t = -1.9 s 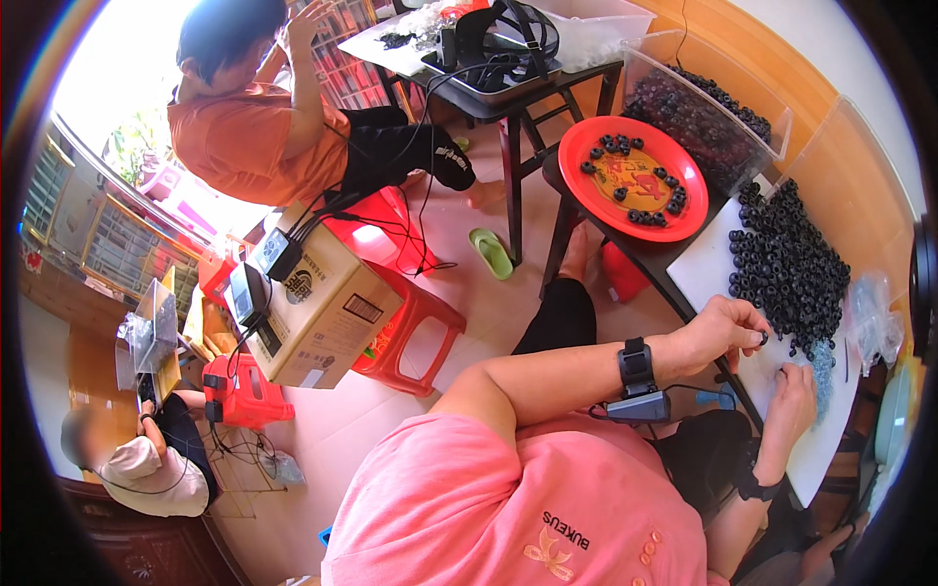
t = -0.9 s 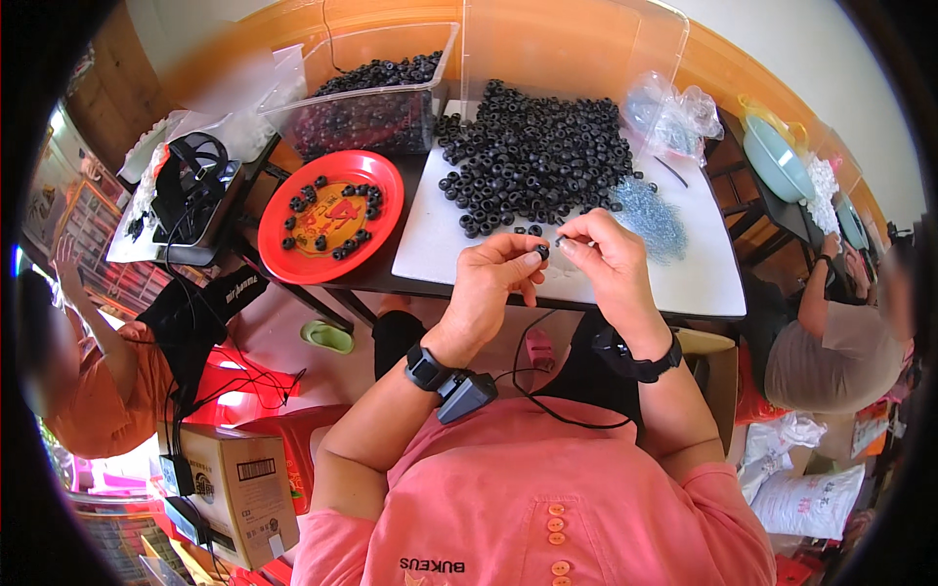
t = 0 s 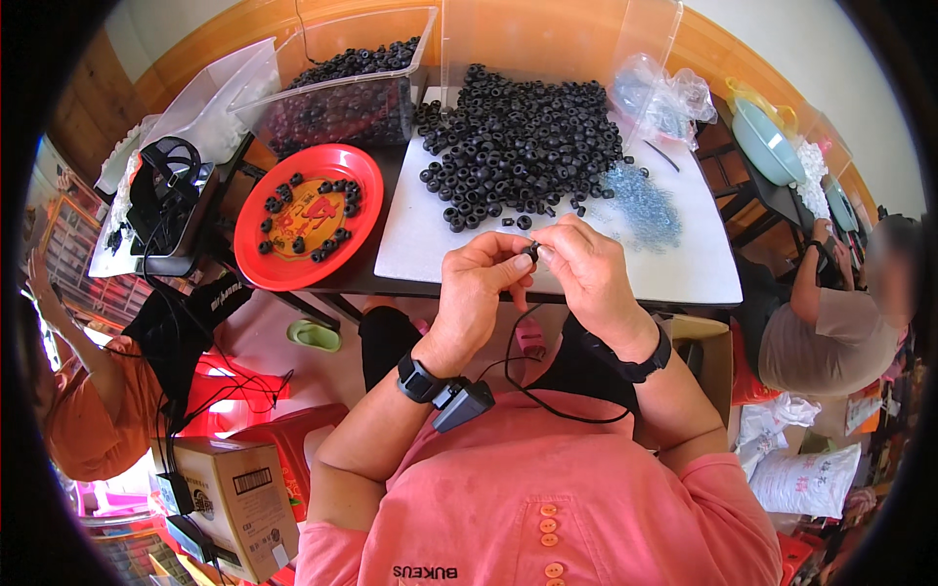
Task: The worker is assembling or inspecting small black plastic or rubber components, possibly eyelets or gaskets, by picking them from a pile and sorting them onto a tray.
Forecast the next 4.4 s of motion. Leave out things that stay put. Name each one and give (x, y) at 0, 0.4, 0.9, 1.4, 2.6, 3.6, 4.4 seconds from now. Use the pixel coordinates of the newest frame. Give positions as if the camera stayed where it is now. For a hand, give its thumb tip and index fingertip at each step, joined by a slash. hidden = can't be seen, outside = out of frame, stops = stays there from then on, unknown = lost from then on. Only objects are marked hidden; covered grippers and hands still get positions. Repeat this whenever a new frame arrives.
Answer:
small black ring component: (531, 252) (534, 256) (530, 254) (528, 278) (494, 241) stops
left hand: (524, 255)/(529, 247) (531, 259)/(534, 250) (523, 253)/(529, 248) (525, 280)/(533, 293) unknown
right hand: (548, 254)/(542, 241) (554, 260)/(547, 246) (540, 268)/(543, 251) (527, 290)/(543, 279) (602, 261)/(605, 258) (653, 263)/(648, 258) (600, 258)/(608, 253)

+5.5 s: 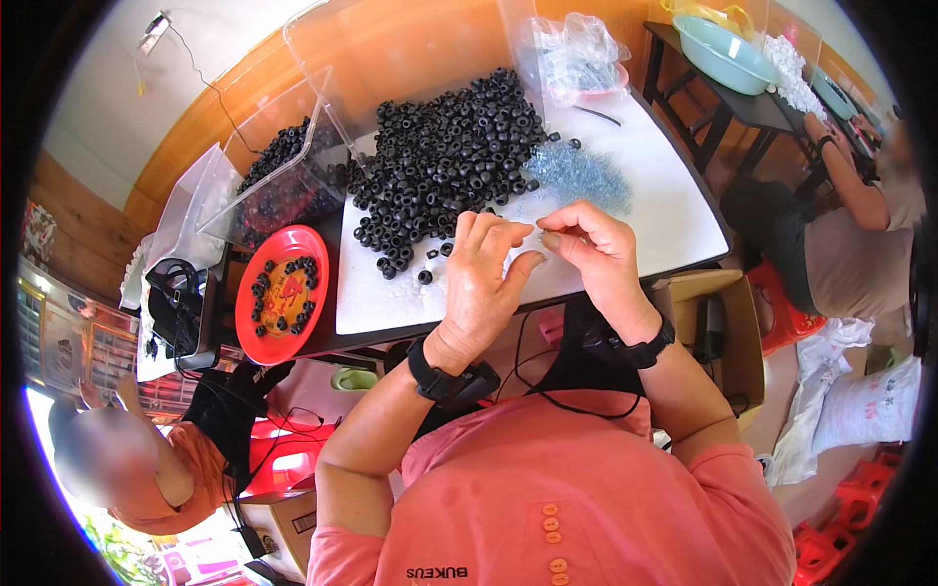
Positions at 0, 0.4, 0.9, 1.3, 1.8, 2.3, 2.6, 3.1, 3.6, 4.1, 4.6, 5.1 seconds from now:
left hand: (529, 253)/(526, 235) (532, 250)/(527, 244) (526, 242)/(523, 240) (539, 235)/(532, 232) (556, 242)/(542, 231) (530, 236)/(525, 235) (531, 242)/(524, 238) (535, 248)/(524, 245) (534, 252)/(529, 244) stops
right hand: (547, 238)/(547, 229) (540, 241)/(538, 235) (550, 231)/(537, 217) (571, 220)/(561, 206) (575, 223)/(564, 204) (576, 219)/(567, 202) (559, 233)/(557, 219) (540, 239)/(553, 239) (547, 237)/(557, 241) (552, 239)/(553, 244) (539, 239)/(548, 245) (538, 241)/(545, 248)

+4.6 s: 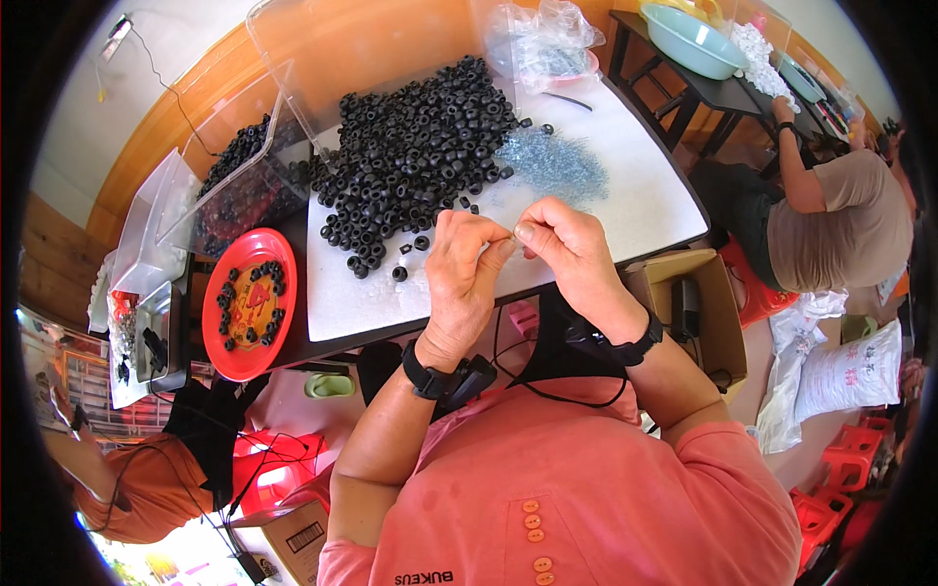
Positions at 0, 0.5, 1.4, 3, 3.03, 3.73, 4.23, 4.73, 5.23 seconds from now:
small black ring component: (399, 274) (399, 274) (399, 274) (390, 267) (388, 268) (401, 283) (420, 270) (431, 268) (412, 271)
left hand: (504, 241)/(502, 237) (506, 242)/(502, 237) (505, 256)/(506, 260) (381, 276)/(383, 260) (380, 277)/(381, 261) (389, 297)/(394, 273) (417, 281)/(420, 261) (428, 276)/(433, 255) (406, 273)/(414, 259)
right hand: (518, 228)/(526, 233) (517, 230)/(524, 236) (521, 236)/(516, 240) (492, 247)/(502, 240) (491, 247)/(502, 240) (485, 251)/(493, 244) (512, 247)/(512, 243) (443, 254)/(445, 247) (420, 261)/(431, 255)

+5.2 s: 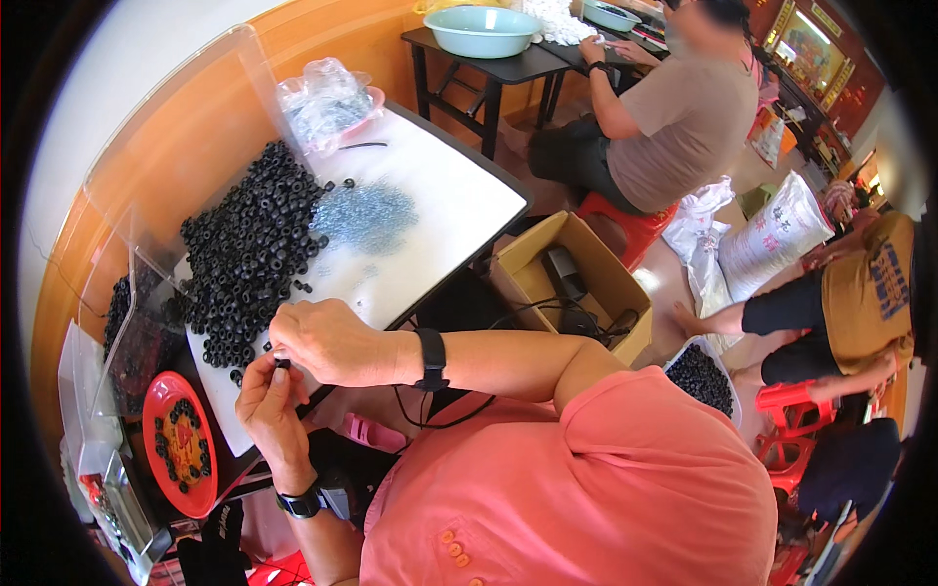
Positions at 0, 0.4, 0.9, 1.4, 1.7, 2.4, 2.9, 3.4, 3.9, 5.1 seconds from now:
right hand: (281, 353)/(287, 344) (278, 363)/(281, 351) (285, 374)/(268, 355) (285, 369)/(277, 358) (292, 366)/(283, 353) (299, 369)/(288, 357) stops

